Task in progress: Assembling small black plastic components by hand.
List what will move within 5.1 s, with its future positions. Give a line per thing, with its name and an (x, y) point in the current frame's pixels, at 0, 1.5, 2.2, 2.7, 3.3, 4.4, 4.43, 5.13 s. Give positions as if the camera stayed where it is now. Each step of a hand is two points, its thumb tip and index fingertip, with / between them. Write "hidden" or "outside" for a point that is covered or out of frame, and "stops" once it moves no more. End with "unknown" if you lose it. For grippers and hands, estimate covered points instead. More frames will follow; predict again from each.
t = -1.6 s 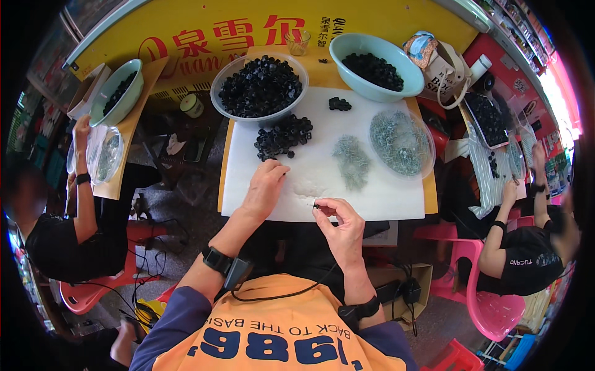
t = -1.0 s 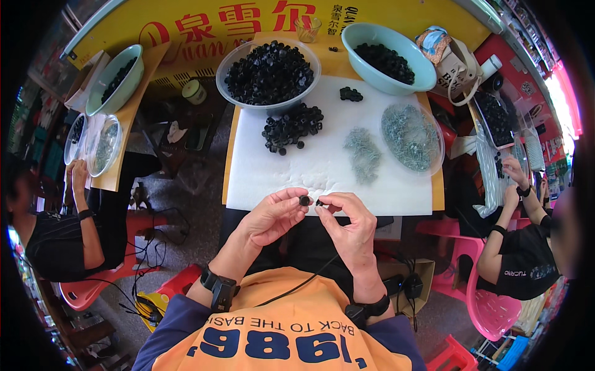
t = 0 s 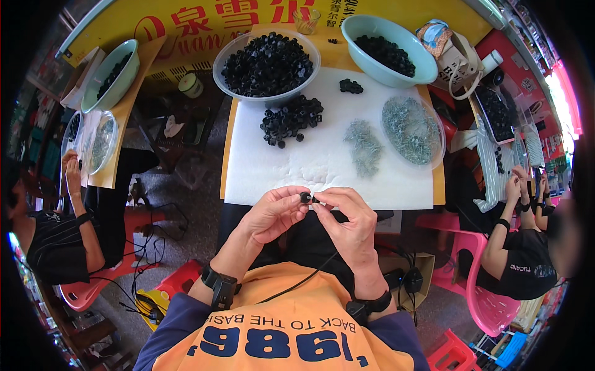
black round plastic cap: (305, 198) (306, 220) (303, 226) (300, 230) (346, 138) hidden hidden hidden
small black plastic insert: (315, 199) (307, 220) (304, 226) (301, 230) (346, 138) hidden hidden hidden
small black plastic insert: hidden hidden hidden hidden hidden (356, 134) (369, 138) (390, 195)
left hand: (296, 194)/(307, 188) (298, 218)/(308, 193) (296, 226)/(307, 195) (292, 231)/(308, 201) (279, 179)/(284, 168) (293, 172)/(293, 168) (300, 172)/(300, 169) (344, 161)/(345, 157)
right hand: (318, 204)/(320, 193) (304, 230)/(306, 210) (301, 236)/(301, 219) (296, 240)/(296, 222) (349, 142)/(346, 133) (351, 138)/(349, 132) (367, 143)/(365, 136) (391, 200)/(393, 188)

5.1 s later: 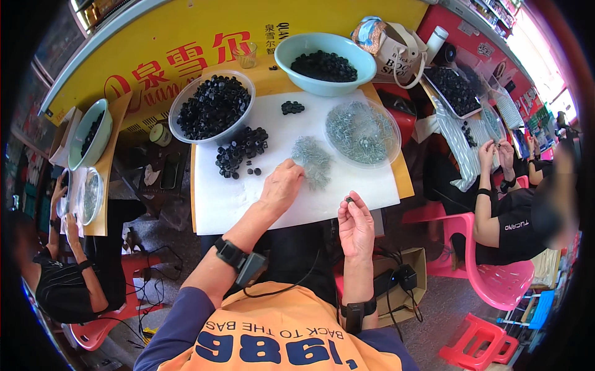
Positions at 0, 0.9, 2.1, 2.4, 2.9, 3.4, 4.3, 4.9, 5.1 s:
small black plastic insert: (349, 199) (342, 201) (293, 220) (289, 223) (290, 227) (287, 218) (285, 217) (300, 212) (298, 208)
black round plastic cap: (258, 172) (258, 172) (258, 172) (258, 172) (258, 172) (258, 172) (258, 172) (262, 172) (270, 186)
left hand: (299, 177)/(299, 173) (262, 187)/(264, 180) (280, 223)/(283, 220) (276, 224)/(278, 222) (279, 227)/(281, 218) (275, 216)/(276, 216) (275, 214)/(279, 213) (260, 176)/(259, 170) (268, 193)/(267, 184)
right hand: (350, 204)/(351, 192) (343, 206)/(344, 193) (297, 223)/(293, 211) (293, 224)/(288, 215) (295, 228)/(288, 219) (288, 221)/(286, 210) (285, 222)/(285, 211) (299, 217)/(299, 208) (297, 214)/(297, 205)

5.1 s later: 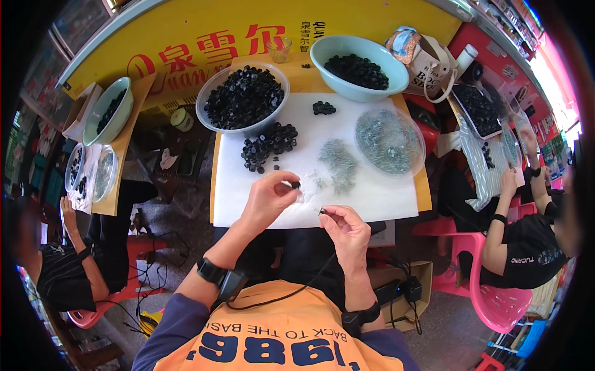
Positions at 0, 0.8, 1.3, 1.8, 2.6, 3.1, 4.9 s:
small black plastic insert: (323, 211) (298, 216) (294, 217) (293, 219) (291, 237) (290, 242) hidden
black round plastic cap: (296, 185) (281, 211) (285, 214) (287, 217) (286, 237) (285, 243) hidden
left hand: (292, 192)/(292, 183) (275, 213)/(283, 202) (277, 216)/(286, 205) (281, 218)/(289, 207) (283, 237)/(295, 205) (283, 243)/(297, 212) (262, 202)/(268, 196)
right hand: (321, 217)/(322, 207) (299, 221)/(302, 210) (296, 222)/(298, 211) (294, 223)/(298, 212) (289, 248)/(288, 228) (288, 252)/(288, 236) (325, 110)/(324, 102)

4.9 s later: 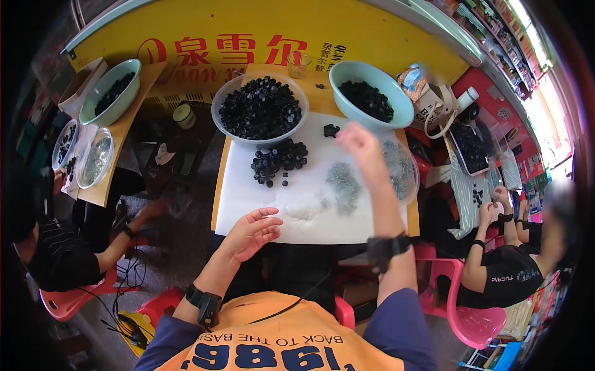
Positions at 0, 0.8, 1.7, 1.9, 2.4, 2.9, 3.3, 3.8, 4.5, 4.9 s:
small black plastic insert: (284, 183) (356, 216) (327, 232) (323, 235) (324, 230) (335, 230) (323, 228) (311, 230) (315, 229) (308, 231)
black round plastic cap: hidden hidden hidden hidden (272, 184) (272, 184) (276, 185) (302, 219) (298, 225) (299, 228)
left hand: (270, 215)/(274, 209) (313, 194)/(312, 190) (316, 230)/(316, 228) (310, 233)/(312, 230) (313, 230)/(316, 225) (260, 176)/(260, 171) (270, 189)/(273, 180) (298, 223)/(301, 213) (289, 226)/(294, 215) (289, 230)/(294, 220)
right hand: (343, 136)/(341, 128) (353, 219)/(354, 210) (330, 232)/(325, 223) (325, 235)/(322, 225) (321, 234)/(320, 225) (333, 232)/(333, 224) (322, 231)/(322, 221) (310, 234)/(309, 224) (313, 236)/(317, 224) (304, 235)/(310, 225)

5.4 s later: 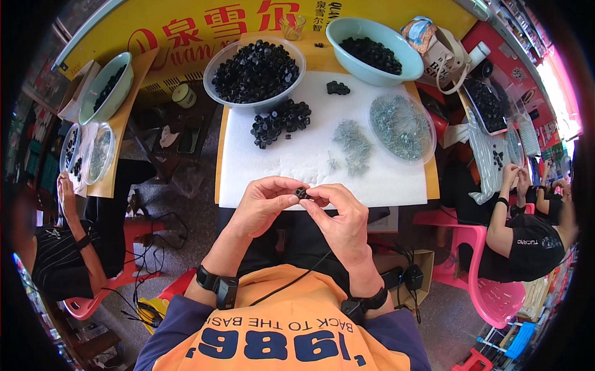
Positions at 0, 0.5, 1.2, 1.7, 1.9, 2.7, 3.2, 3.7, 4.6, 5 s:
small black plastic insert: (306, 196) (301, 206) (302, 211) (301, 212) (301, 211) (322, 184) hidden hidden hidden hidden
black round plastic cap: (301, 193) (300, 206) (301, 212) (299, 214) (299, 213) (321, 185) hidden hidden hidden hidden
small black plastic insert: (288, 136) (288, 136) (288, 136) (288, 136) (288, 136) (288, 136) (288, 136) (300, 146) (362, 185) (325, 193)
left hand: (293, 198)/(299, 185) (292, 206)/(300, 180) (293, 212)/(304, 179) (293, 211)/(307, 181) (292, 212)/(306, 181) (293, 184)/(307, 176) (261, 177)/(264, 172) (279, 163)/(281, 160) (321, 167)/(321, 169) (314, 193)/(314, 190)
right hand: (306, 201)/(312, 189) (300, 217)/(304, 196) (295, 225)/(298, 203) (294, 224)/(298, 205) (295, 223)/(299, 204) (319, 190)/(317, 179) (342, 93)/(344, 83) (298, 150)/(300, 144) (367, 186)/(356, 177) (330, 197)/(328, 182)

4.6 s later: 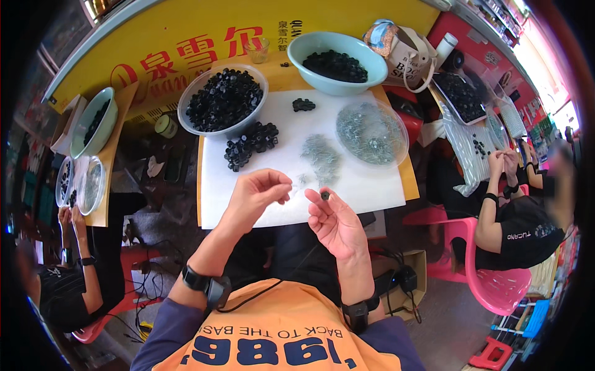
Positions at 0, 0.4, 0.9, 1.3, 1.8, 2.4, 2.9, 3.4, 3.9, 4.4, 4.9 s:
small black plastic insert: (324, 195) (286, 207) (285, 217) (292, 211) (296, 206) (304, 208) (293, 207) (275, 203) (264, 210) (260, 212) (257, 218)
black round plastic cap: hidden hidden hidden hidden hidden hidden (242, 169) (260, 198) (261, 208) (263, 210) (263, 218)
left hand: (287, 182)/(288, 184) (280, 208)/(280, 204) (279, 215)/(282, 213) (286, 209)/(288, 208) (246, 183)/(245, 175) (242, 171)/(243, 162) (241, 173)/(240, 166) (249, 197)/(258, 192) (250, 207)/(257, 199) (252, 210)/(256, 202) (255, 218)/(260, 204)
right hand: (334, 195)/(322, 187) (297, 209)/(294, 196) (290, 219)/(287, 207) (297, 214)/(296, 202) (299, 209)/(299, 199) (305, 212)/(305, 202) (296, 212)/(295, 201) (281, 209)/(281, 196) (274, 216)/(275, 203) (270, 217)/(270, 205) (264, 227)/(265, 209)

